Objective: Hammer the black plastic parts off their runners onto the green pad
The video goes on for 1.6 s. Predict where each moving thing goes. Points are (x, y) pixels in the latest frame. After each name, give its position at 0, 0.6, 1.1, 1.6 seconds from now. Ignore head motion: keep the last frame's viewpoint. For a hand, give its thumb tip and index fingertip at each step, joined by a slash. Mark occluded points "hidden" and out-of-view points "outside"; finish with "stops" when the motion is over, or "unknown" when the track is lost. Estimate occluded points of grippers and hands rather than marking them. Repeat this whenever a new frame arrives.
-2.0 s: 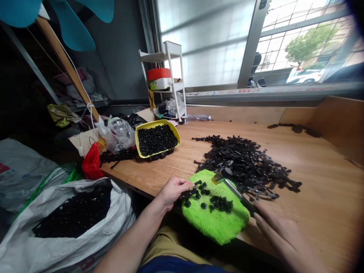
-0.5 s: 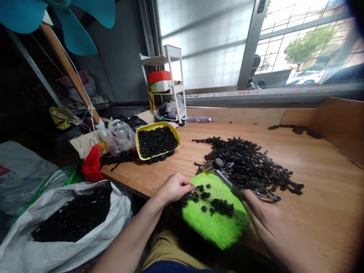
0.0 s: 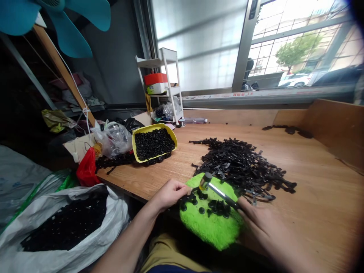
small hammer with yellow tip and black handle: (224, 196) (254, 196) (250, 196) (230, 187)
black plastic runner with round parts: (193, 196) (201, 175) stops
left hand: (192, 190)/(188, 200) (202, 175)/(198, 170) (202, 175)/(196, 171) (203, 175)/(191, 170)
right hand: (242, 209)/(240, 214) (271, 217)/(264, 225) (269, 219)/(259, 209) (247, 208)/(247, 209)

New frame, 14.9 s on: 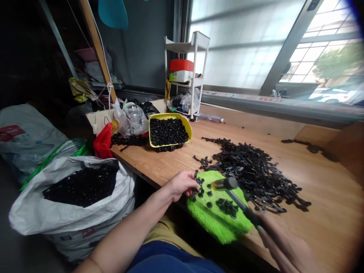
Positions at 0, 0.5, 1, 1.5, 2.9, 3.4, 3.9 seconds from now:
small hammer with yellow tip and black handle: (239, 203) (233, 196) (248, 202) (244, 197) (252, 199) (249, 203) (246, 207)
black plastic runner with round parts: (197, 187) (198, 186) (202, 182) (205, 183) (199, 183) (202, 192) (201, 192)
left hand: (201, 188)/(200, 183) (200, 187)/(200, 182) (203, 180)/(204, 180) (207, 181)/(208, 182) (201, 182)/(203, 180) (200, 187)/(203, 188) (200, 188)/(202, 188)
right hand: (267, 241)/(255, 219) (248, 222)/(239, 210) (269, 233)/(258, 216) (266, 227)/(257, 210) (274, 231)/(264, 212) unknown

